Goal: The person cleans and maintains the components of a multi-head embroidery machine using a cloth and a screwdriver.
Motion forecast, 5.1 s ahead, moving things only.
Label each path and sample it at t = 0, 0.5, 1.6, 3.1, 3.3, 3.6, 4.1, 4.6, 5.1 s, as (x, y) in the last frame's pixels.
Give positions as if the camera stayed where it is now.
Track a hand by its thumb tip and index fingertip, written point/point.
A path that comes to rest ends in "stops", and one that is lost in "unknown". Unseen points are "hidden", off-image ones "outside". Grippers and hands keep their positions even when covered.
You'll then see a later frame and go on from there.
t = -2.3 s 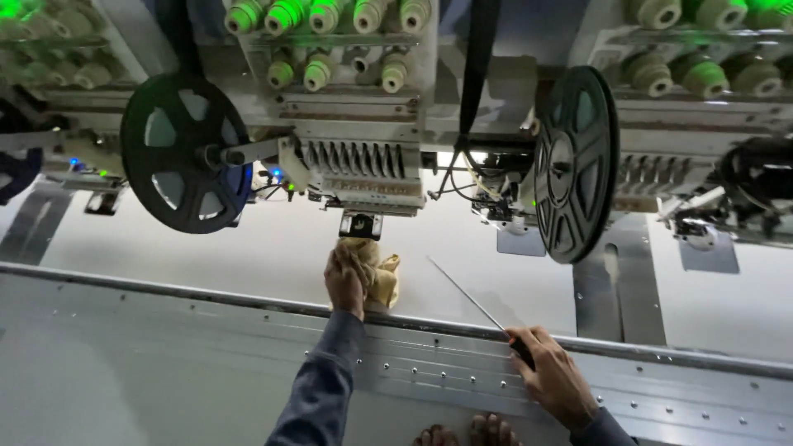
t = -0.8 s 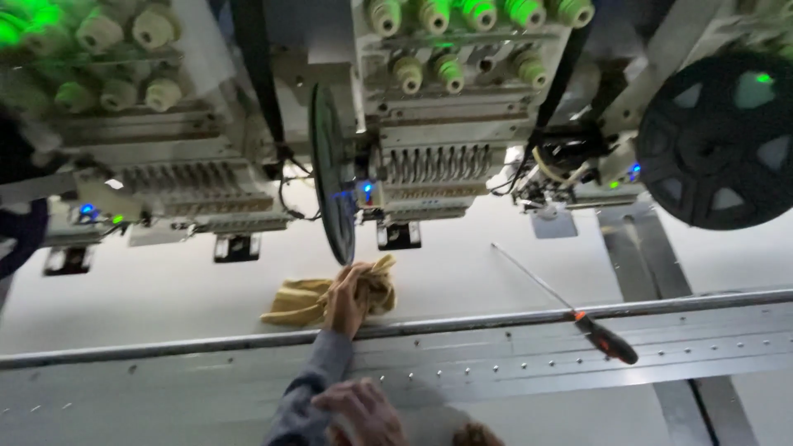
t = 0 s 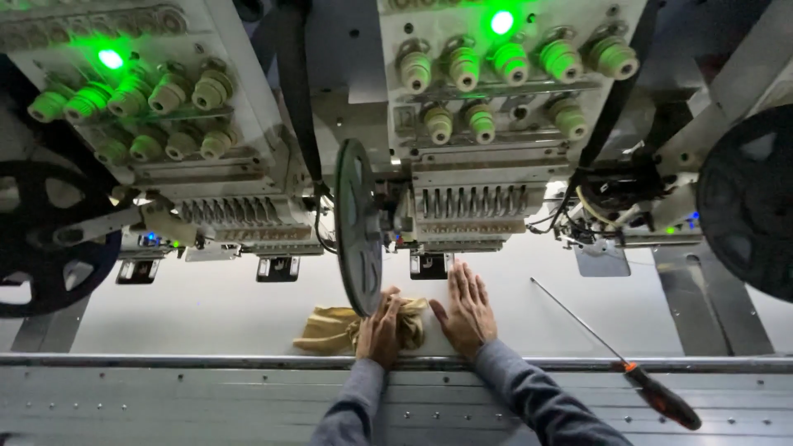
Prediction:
yellow cleaning cloth: (349, 330) (339, 324) (336, 331) (335, 324) (333, 324) (353, 315) (412, 275) (417, 293) (424, 293)
left hand: (395, 316)/(406, 303) (392, 310)/(391, 295) (398, 314)/(372, 290) (392, 298)/(384, 283) (385, 299)/(383, 285) (390, 283)/(381, 270) (417, 315)/(398, 277) (385, 298)/(387, 281) (387, 301)/(390, 281)
right hand: (428, 300)/(451, 269) (414, 305)/(445, 257) (409, 256)/(443, 271) (421, 257)/(429, 230) (424, 258)/(433, 239) (401, 305)/(410, 277) (403, 282)/(405, 255) (422, 277)/(416, 260) (419, 281)/(413, 268)

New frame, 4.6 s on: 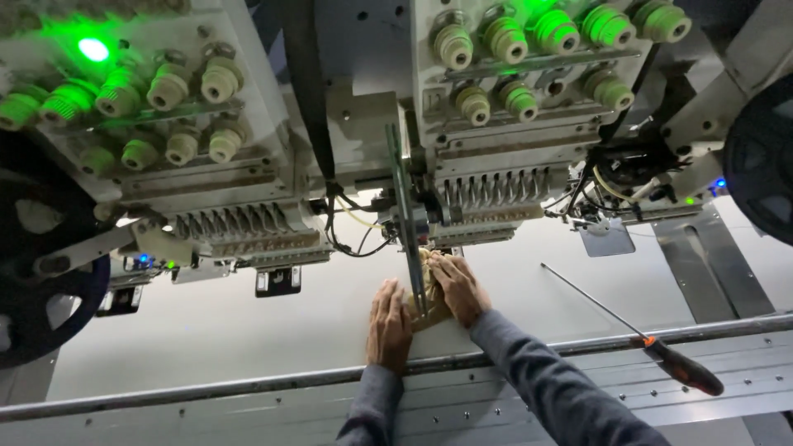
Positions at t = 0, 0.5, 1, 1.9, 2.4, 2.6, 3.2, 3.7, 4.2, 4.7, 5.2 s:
yellow cleaning cloth: (432, 295) (441, 294) (423, 288) (430, 291) (422, 288) (421, 290) (433, 284) (440, 292) (430, 280) (439, 280) (443, 274)
right hand: (437, 278)/(428, 260) (435, 282)/(428, 269) (426, 270)/(422, 257) (432, 269)/(431, 256) (438, 269)/(422, 247) (439, 270)/(430, 247) (445, 272)/(442, 249) (449, 282)/(426, 267) (428, 269)/(428, 255) (456, 265)/(449, 248) (454, 257)/(451, 255)

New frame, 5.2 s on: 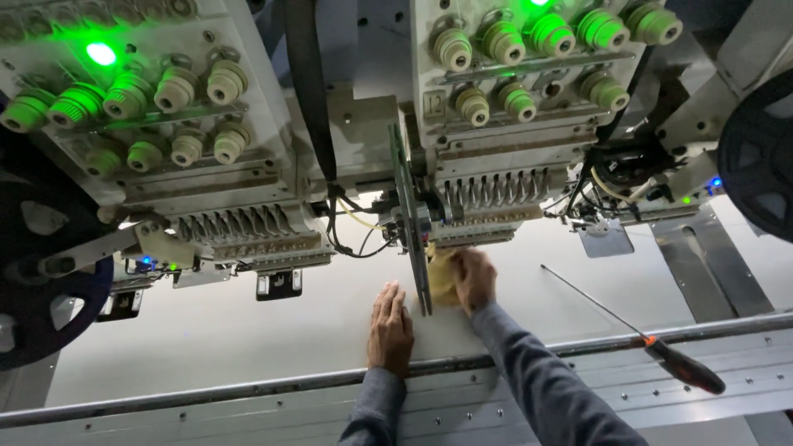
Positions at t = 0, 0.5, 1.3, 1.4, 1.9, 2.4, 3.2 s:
yellow cleaning cloth: (444, 278) (444, 291) (472, 284) (472, 281) (436, 269) (455, 276) (457, 271)
right hand: (454, 260)/(451, 258) (433, 300)/(451, 268) (456, 304)/(452, 279) (481, 301)/(456, 280) (436, 283)/(435, 259) (426, 269)/(414, 248) (437, 262)/(432, 239)

